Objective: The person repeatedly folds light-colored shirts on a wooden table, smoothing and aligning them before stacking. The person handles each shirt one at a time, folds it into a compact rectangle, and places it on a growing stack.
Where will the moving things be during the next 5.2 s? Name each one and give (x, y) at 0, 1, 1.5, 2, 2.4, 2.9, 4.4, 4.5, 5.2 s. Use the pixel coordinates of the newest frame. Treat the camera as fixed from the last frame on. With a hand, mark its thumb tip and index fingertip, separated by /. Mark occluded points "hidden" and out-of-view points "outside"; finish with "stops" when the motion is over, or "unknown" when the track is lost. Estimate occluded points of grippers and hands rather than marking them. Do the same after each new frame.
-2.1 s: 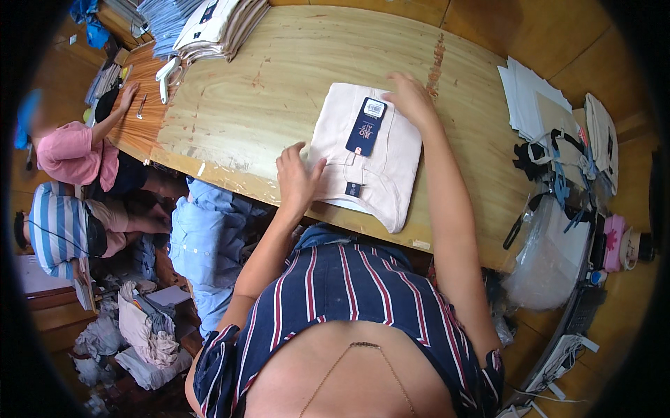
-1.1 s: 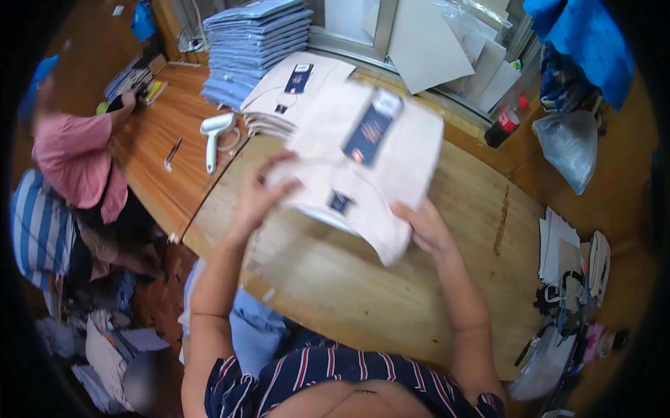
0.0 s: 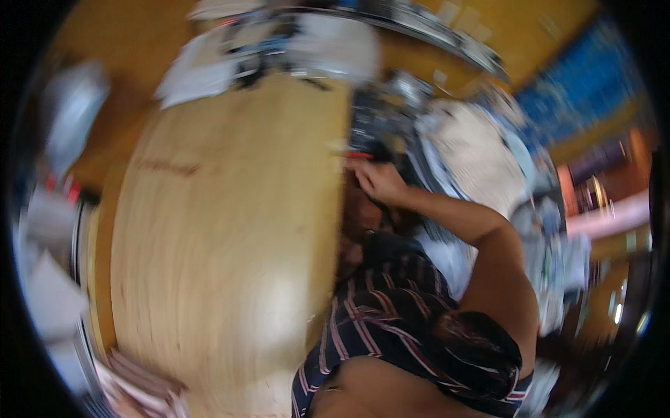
folded pale pink shirt: (131, 402) hidden hidden hidden outside stops
pale pink buttoned shirt: hidden (474, 161) (484, 157) (507, 117) (473, 154) (464, 268) (244, 238) stops
black thread snips: (315, 84) (315, 84) (315, 84) (315, 84) (315, 84) (315, 84) hidden hidden (316, 62)
left hand: (118, 373)/(113, 368) (439, 122)/(434, 111) (439, 146)/(437, 137) (493, 171)/(486, 163) (451, 191)/(442, 168) outside (250, 291)/(242, 290) (258, 284)/(250, 282) (242, 285)/(246, 283)
right hand: (361, 177)/(350, 164) (506, 223)/(506, 228) (523, 198)/(523, 201) (505, 173)/(503, 161) (454, 122)/(452, 115) (437, 99)/(428, 95) (312, 77)/(310, 65) (312, 77)/(310, 64) (314, 75)/(304, 57)

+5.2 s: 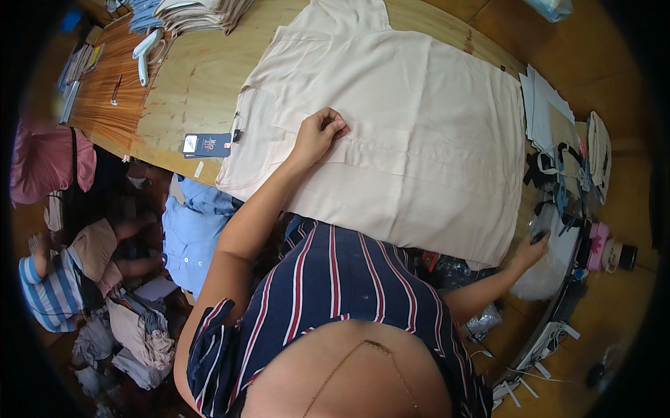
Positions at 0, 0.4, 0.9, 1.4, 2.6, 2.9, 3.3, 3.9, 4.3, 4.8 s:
pale pink buttoned shirt: (387, 136) (390, 133) (385, 131) (380, 141) (378, 140) (375, 146) (396, 132) (386, 130) (398, 96) outside
black thread snips: (538, 237) (368, 148) (387, 146) (537, 214) (354, 131) (407, 160) (463, 195) (513, 232) stops
left hand: (342, 120)/(342, 124) (341, 119)/(342, 123) (317, 157)/(317, 159) (282, 145)/(281, 141) (278, 190)/(279, 187) (249, 210)/(245, 209) (273, 54)/(265, 48) (276, 56)/(263, 64) outside unknown
right hand: (526, 233)/(544, 226) (365, 152)/(373, 139) (384, 149)/(396, 134) (530, 209)/(539, 211) (352, 135)/(357, 122) (521, 205)/(529, 205) (521, 190)/(534, 186) (487, 129)/(503, 130) (607, 143)/(600, 125) unknown

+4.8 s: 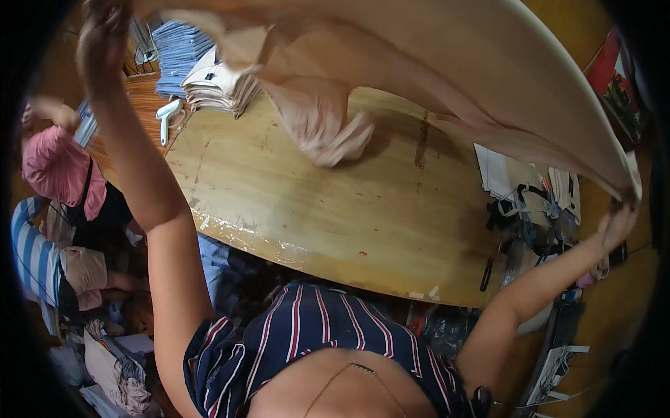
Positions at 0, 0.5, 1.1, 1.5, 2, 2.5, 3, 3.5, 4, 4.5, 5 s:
pale pink buttoned shirt: (398, 57) (385, 138) (381, 205) (382, 209) (385, 202) (387, 206) (385, 203) (397, 219) (391, 218) (396, 222) (405, 267)
left hand: outside outside (317, 178)/(310, 172) (319, 206)/(314, 199) (327, 202)/(327, 197) (323, 196)/(323, 194) (319, 193)/(312, 188) (292, 196)/(292, 193) (292, 205)/(289, 205) (295, 209)/(293, 222) (280, 287)/(254, 281)
right hand: (632, 193)/(633, 182) (574, 133)/(570, 123) (341, 184)/(339, 174) (335, 198)/(330, 191) (344, 207)/(345, 200) (356, 209)/(357, 202) (357, 211)/(357, 205) (436, 222)/(439, 214) (494, 239)/(501, 241) (516, 227)/(517, 229) (554, 257)/(549, 268)

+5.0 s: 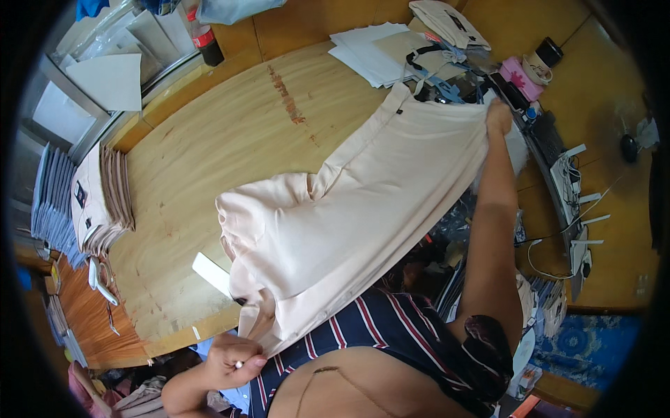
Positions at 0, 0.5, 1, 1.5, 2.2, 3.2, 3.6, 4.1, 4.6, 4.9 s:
pale pink buttoned shirt: (361, 219) (367, 216) (360, 216) (313, 239) (309, 230) (298, 241) (295, 239) (323, 227) (301, 205) (265, 212)
left hand: (268, 360)/(251, 368) (283, 367)/(261, 367) (259, 369)/(231, 369) (257, 250)/(249, 262) (294, 266)/(284, 261) (244, 249)/(232, 243) (233, 244)/(225, 238) (235, 248)/(230, 244) (148, 212)/(141, 196) (83, 216)/(76, 196)
right hand: (492, 96)/(494, 108) (513, 104)/(514, 116) (502, 94)/(502, 102) (297, 204)/(288, 194) (304, 240)/(291, 243) (277, 237)/(277, 227) (272, 226)/(269, 213) (313, 200)/(301, 189) (408, 130)/(402, 122) (392, 92)/(388, 83)

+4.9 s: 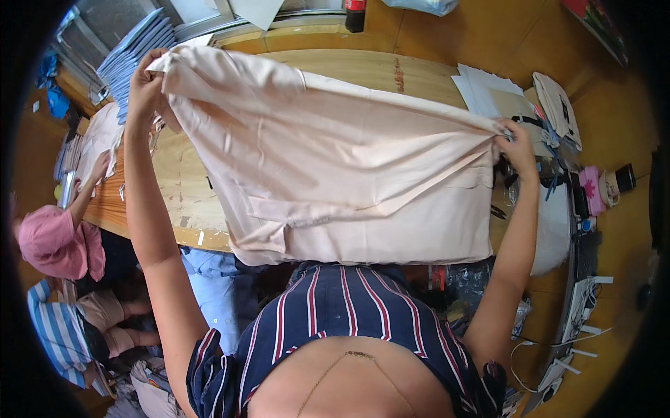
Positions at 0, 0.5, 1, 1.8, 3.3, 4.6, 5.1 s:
pale pink buttoned shirt: (345, 167) (354, 203) (357, 209) (356, 221) (332, 75) (340, 161) (344, 164)
left hand: (171, 74)/(175, 54) (262, 148)/(250, 143) (239, 141)/(235, 144) (248, 139)/(241, 142) unknown
right hand: (492, 135)/(492, 127) (479, 135)/(486, 126) (485, 190)/(491, 185) (497, 223)/(506, 220) unknown

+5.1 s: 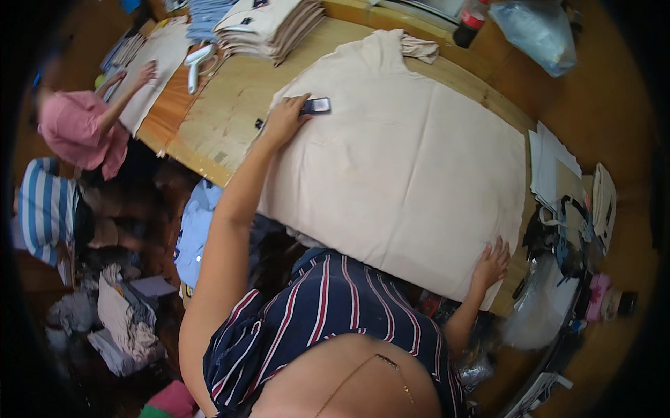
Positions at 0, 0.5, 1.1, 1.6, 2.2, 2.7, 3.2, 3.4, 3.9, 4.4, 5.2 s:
pale pink buttoned shirt: (398, 167) (401, 168) (401, 168) (401, 168) (401, 168) (401, 168) (401, 168) (401, 168) (401, 168) (408, 169) (384, 208)
grey cardboard sheet: (568, 186) (568, 186) (568, 186) (568, 187) (604, 163) (322, 165) (315, 161) (312, 159) (315, 161) (323, 168) (323, 168)
left hand: (306, 118)/(305, 97) (294, 100)/(290, 84) (325, 118)/(323, 93) (272, 185)/(268, 164) (248, 175)/(244, 162) (236, 176)/(236, 164) (273, 188)/(269, 177) (273, 189)/(269, 178) (271, 140)/(273, 134) (340, 57)/(335, 49) (258, 186)/(264, 157)
right hand: (488, 246)/(501, 237) (493, 171)/(505, 160) (532, 174)/(543, 172) (543, 187)/(548, 186) (620, 236)/(624, 239) (392, 146)/(400, 138) (376, 145)/(379, 136) (371, 143)/(375, 134) (481, 133)/(486, 126) (526, 148)/(533, 147) (489, 290)/(504, 275)

